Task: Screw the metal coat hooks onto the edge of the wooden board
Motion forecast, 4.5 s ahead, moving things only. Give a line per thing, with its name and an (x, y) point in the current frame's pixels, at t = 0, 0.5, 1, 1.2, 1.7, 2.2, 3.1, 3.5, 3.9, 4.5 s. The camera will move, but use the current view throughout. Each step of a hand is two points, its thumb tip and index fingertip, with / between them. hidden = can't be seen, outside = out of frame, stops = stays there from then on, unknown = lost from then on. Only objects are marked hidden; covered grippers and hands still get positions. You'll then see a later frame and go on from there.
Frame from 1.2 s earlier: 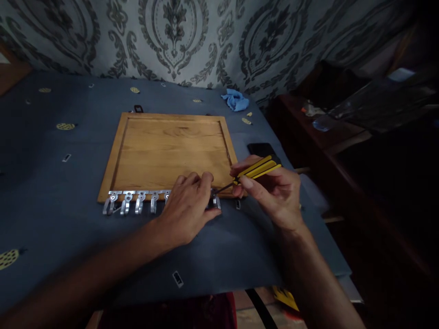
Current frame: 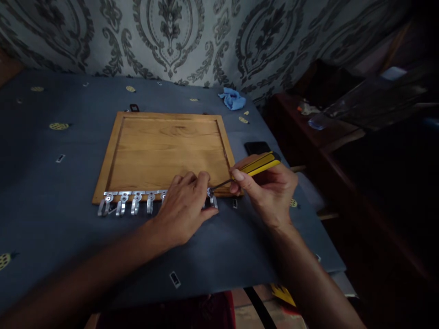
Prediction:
right hand: (228, 169)/(235, 173) (228, 178)/(231, 172) (230, 170)/(243, 176) (229, 171)/(242, 177) (222, 176)/(235, 177) (231, 174)/(234, 166) (240, 170)/(244, 164) (232, 174)/(238, 166) (229, 183)/(240, 176) (230, 181)/(241, 177)

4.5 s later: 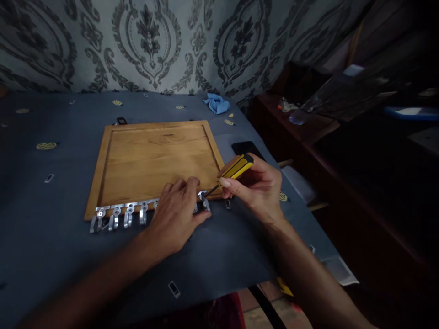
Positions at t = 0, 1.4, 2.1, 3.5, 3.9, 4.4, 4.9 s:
right hand: (214, 184)/(226, 178) (215, 184)/(218, 176) (215, 180)/(217, 170) (216, 181)/(219, 171) (222, 174)/(232, 174) (216, 179)/(229, 178) (217, 191)/(219, 177)

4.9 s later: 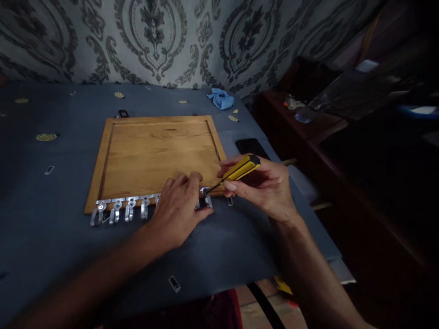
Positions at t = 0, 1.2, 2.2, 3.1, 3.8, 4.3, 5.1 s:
yellow and black screwdriver: (237, 170) (238, 167) (238, 169) (238, 171) (260, 160) (245, 165) (240, 162)
right hand: (222, 187)/(224, 172) (215, 175)/(222, 170) (213, 178)/(228, 181) (214, 183)/(223, 180) (240, 157)/(245, 167) (225, 166)/(232, 175) (220, 168)/(224, 163)

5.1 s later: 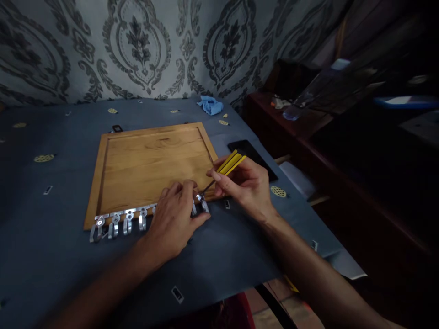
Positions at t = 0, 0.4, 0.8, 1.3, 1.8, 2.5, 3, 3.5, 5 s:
right hand: (208, 174)/(214, 169) (212, 173)/(218, 169) (207, 179)/(213, 174) (211, 178)/(214, 178) (203, 185)/(215, 181) (214, 175)/(217, 168) (211, 177)/(215, 171) (209, 187)/(218, 182) (214, 175)/(221, 174)

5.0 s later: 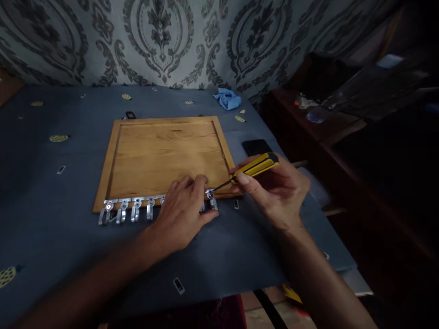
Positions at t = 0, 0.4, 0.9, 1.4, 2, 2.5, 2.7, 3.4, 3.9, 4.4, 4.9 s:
right hand: (233, 173)/(240, 173) (233, 174)/(238, 173) (233, 175)/(240, 177) (231, 181)/(232, 180) (232, 174)/(234, 174) (227, 177)/(230, 170) (228, 179)/(228, 177) (223, 180)/(236, 179) (229, 183)/(231, 175) (223, 182)/(236, 179) (220, 183)/(241, 184)

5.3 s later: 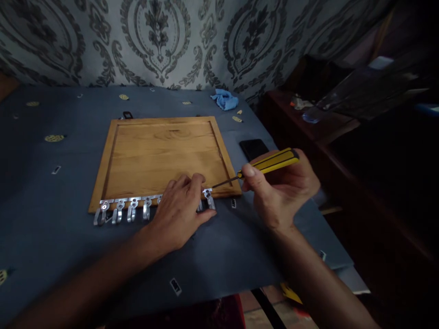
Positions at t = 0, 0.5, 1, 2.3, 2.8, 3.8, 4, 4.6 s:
yellow and black screwdriver: (261, 167) (246, 170) (242, 174) (249, 171) (242, 173) (238, 172) (247, 169) (241, 169)
right hand: (239, 164)/(261, 172) (223, 172)/(244, 176) (222, 176)/(225, 163) (224, 174)/(237, 172) (218, 177)/(231, 176) (219, 182)/(232, 178) (231, 173)/(240, 173) (222, 175)/(236, 173)

